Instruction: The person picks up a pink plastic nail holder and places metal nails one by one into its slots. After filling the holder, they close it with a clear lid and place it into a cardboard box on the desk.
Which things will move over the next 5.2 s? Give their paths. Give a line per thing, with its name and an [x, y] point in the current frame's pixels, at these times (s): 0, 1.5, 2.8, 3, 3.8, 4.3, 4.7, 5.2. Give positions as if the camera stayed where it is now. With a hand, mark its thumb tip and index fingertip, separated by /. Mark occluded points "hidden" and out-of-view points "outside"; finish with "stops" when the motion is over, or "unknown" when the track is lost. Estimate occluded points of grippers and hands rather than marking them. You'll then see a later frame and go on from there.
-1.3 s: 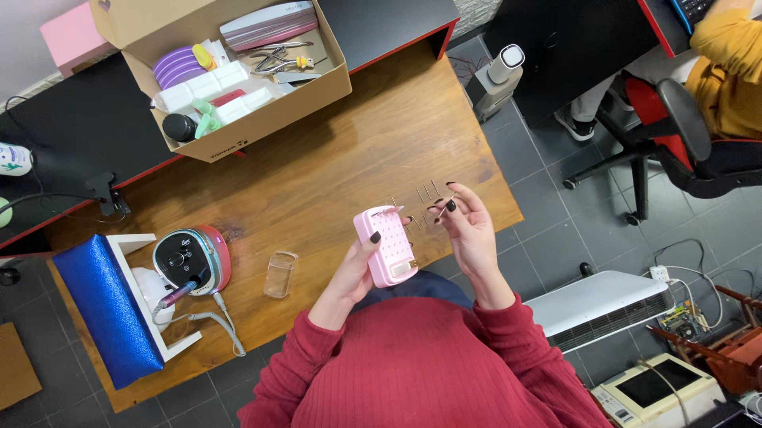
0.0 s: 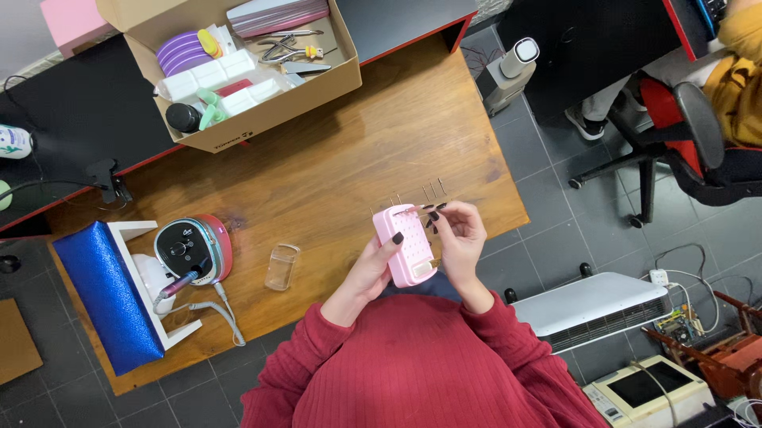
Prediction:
pink plastic nail holder: [405, 245] [378, 252] [399, 241] [405, 244] [404, 254] [407, 254] [392, 251] [378, 257]
thin metal nail bit: [442, 187] [436, 181] [451, 192] [445, 205] [419, 221] [418, 226] hidden hidden
left hand: [404, 232]/[406, 218] [376, 244]/[373, 229] [396, 227]/[400, 217] [399, 232]/[402, 222] [404, 243]/[406, 226] [410, 239]/[412, 221] [392, 240]/[392, 226] [374, 244]/[375, 232]
right hand: [434, 211]/[444, 208] [432, 181]/[440, 174] [458, 180]/[455, 173] [458, 196]/[458, 189] [436, 222]/[441, 218] [436, 222]/[429, 223] [472, 192]/[461, 197] [450, 203]/[456, 197]

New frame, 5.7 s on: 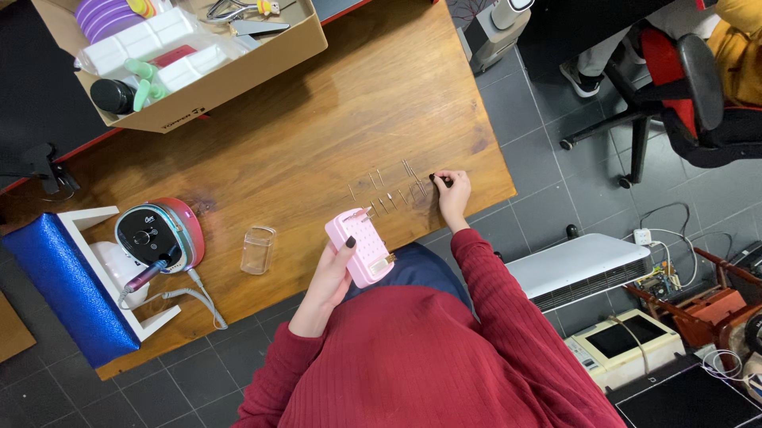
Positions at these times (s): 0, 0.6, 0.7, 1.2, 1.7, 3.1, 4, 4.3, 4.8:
pink plastic nail holder: [360, 247] [364, 245] [368, 246] [378, 244] [380, 254] [347, 256] stops
thin metal nail bit: [432, 182] [436, 174] [437, 175] [430, 212] [377, 270] hidden hidden hidden hidden
left hand: [355, 236]/[356, 222] [362, 233]/[361, 218] [364, 233]/[364, 217] [375, 232]/[377, 215] [385, 245]/[381, 218] [344, 245]/[344, 226] stops
right hand: [432, 176]/[436, 174] [439, 162]/[442, 155] [439, 162]/[438, 154] [444, 183]/[445, 179] [404, 220]/[407, 221] [420, 175]/[423, 173] [408, 177]/[413, 175] [410, 179]/[415, 178] [414, 177]/[417, 176]

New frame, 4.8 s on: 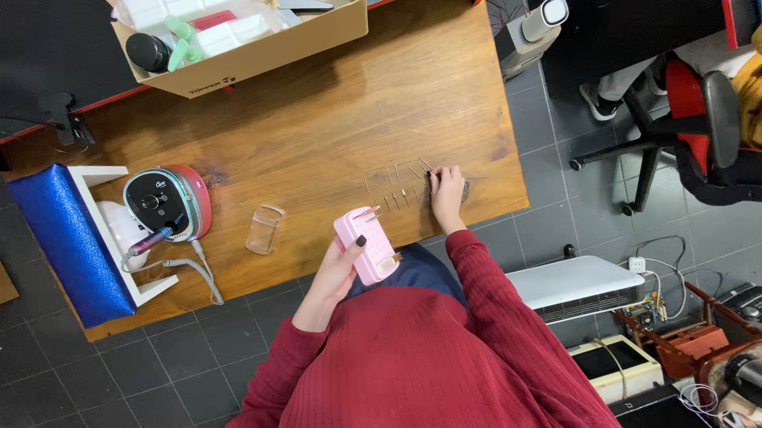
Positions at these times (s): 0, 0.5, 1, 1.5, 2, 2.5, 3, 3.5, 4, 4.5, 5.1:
pink plastic nail holder: [367, 245] [370, 243] [369, 243] [371, 242] [388, 244] [392, 241] [387, 246] [391, 251] [388, 246] [360, 246] [349, 245]
thin metal nail bit: [417, 172] [431, 175] [432, 182] [448, 178] [465, 179] [424, 211] [398, 222] [402, 224] hidden hidden hidden
left hand: [368, 230]/[363, 212] [373, 229]/[368, 210] [372, 231]/[367, 212] [374, 228]/[370, 210] [390, 231]/[390, 212] [381, 226]/[389, 212] [379, 230]/[387, 215] [391, 234]/[399, 217] [385, 230]/[393, 210] [352, 228]/[357, 215] [340, 232]/[344, 222]
right hand: [432, 174]/[435, 174] [439, 184]/[447, 181] [435, 182]/[438, 181] [454, 168]/[456, 167] [477, 171]/[475, 166] [438, 209]/[441, 207] [412, 215]/[416, 215] [418, 222]/[422, 221] [458, 194]/[434, 198] [424, 178]/[431, 170] [415, 173]/[421, 166]

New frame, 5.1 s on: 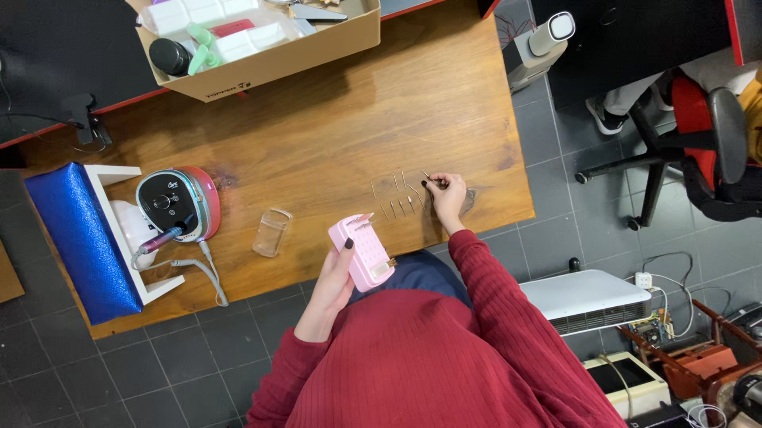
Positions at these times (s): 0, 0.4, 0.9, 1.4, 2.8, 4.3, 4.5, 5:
pink plastic nail holder: [361, 252] [362, 253] [364, 253] [366, 251] [391, 239] [368, 245] [369, 251] [365, 253]
thin metal nail bit: [425, 185] [427, 183] [424, 179] [423, 175] [419, 207] hidden hidden hidden
left hand: [353, 239]/[356, 229] [355, 237]/[356, 227] [357, 239]/[359, 229] [360, 235]/[362, 225] [379, 209]/[397, 207] [356, 232]/[361, 222] [357, 234]/[363, 221] [353, 239]/[357, 225]
right hand: [425, 183]/[431, 177] [427, 181]/[432, 175] [423, 177]/[429, 170] [423, 173]/[427, 172] [439, 201]/[447, 199] [450, 192]/[454, 188] [436, 191]/[442, 186] [426, 179]/[431, 173]

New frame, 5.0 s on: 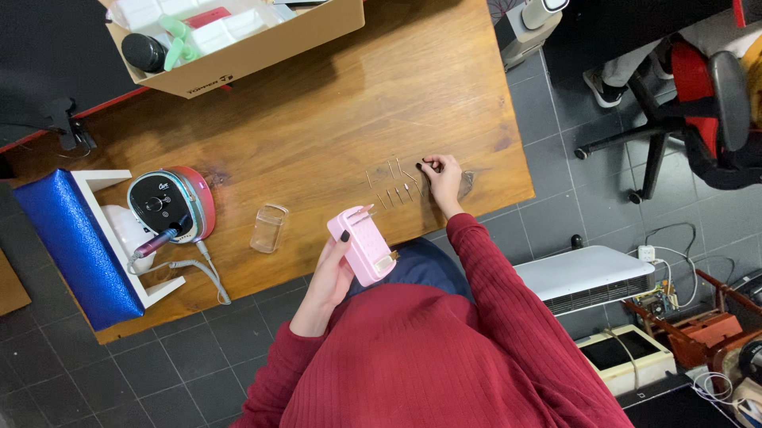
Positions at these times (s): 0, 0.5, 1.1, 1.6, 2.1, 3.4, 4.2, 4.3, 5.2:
pink plastic nail holder: [361, 245] [361, 242] [367, 236] [391, 235] [396, 246] [373, 239] [368, 243] [369, 244] [375, 242]
thin metal nail bit: [421, 163] [423, 161] [450, 159] [460, 183] [424, 219] hidden hidden hidden hidden
left hand: [348, 231]/[351, 217] [345, 229]/[349, 215] [353, 219]/[357, 207] [379, 216]/[387, 204] [376, 226]/[399, 209] [354, 230]/[365, 212] [351, 230]/[360, 216] [353, 230]/[361, 216] [359, 226]/[369, 212]
right hand: [421, 165]/[425, 159] [422, 160]/[425, 159] [454, 152]/[453, 149] [472, 176]/[477, 164] [444, 220]/[449, 217] [453, 177]/[446, 179] [427, 184]/[432, 175] [427, 185]/[431, 177] [443, 170]/[446, 161]

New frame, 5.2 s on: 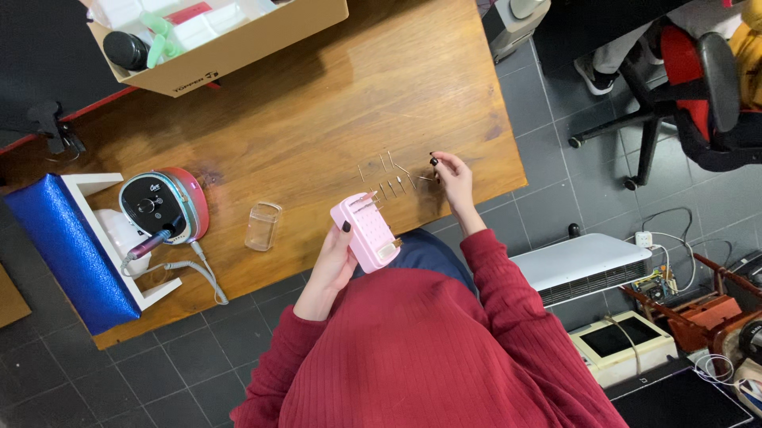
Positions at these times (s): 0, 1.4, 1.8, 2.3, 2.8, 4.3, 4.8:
pink plastic nail holder: [366, 233] [390, 233] [386, 238] [342, 234] [341, 244] [350, 244] [350, 241]
thin metal nail bit: [427, 177] [407, 208] hidden hidden hidden hidden hidden
thin metal nail bit: [413, 182] [413, 182] [413, 182] [413, 182] [413, 182] [413, 177] [426, 158]
left hand: [349, 217]/[359, 204] [374, 217]/[385, 206] [370, 219]/[386, 198] [322, 217]/[340, 198] [318, 227]/[336, 209] [331, 229]/[342, 214] [332, 226]/[342, 211]
right hand: [433, 159]/[436, 151] [424, 206]/[433, 202] [437, 197]/[427, 199] [428, 176]/[432, 168] [419, 181]/[422, 175] [415, 176]/[419, 175] [433, 149]/[436, 148]

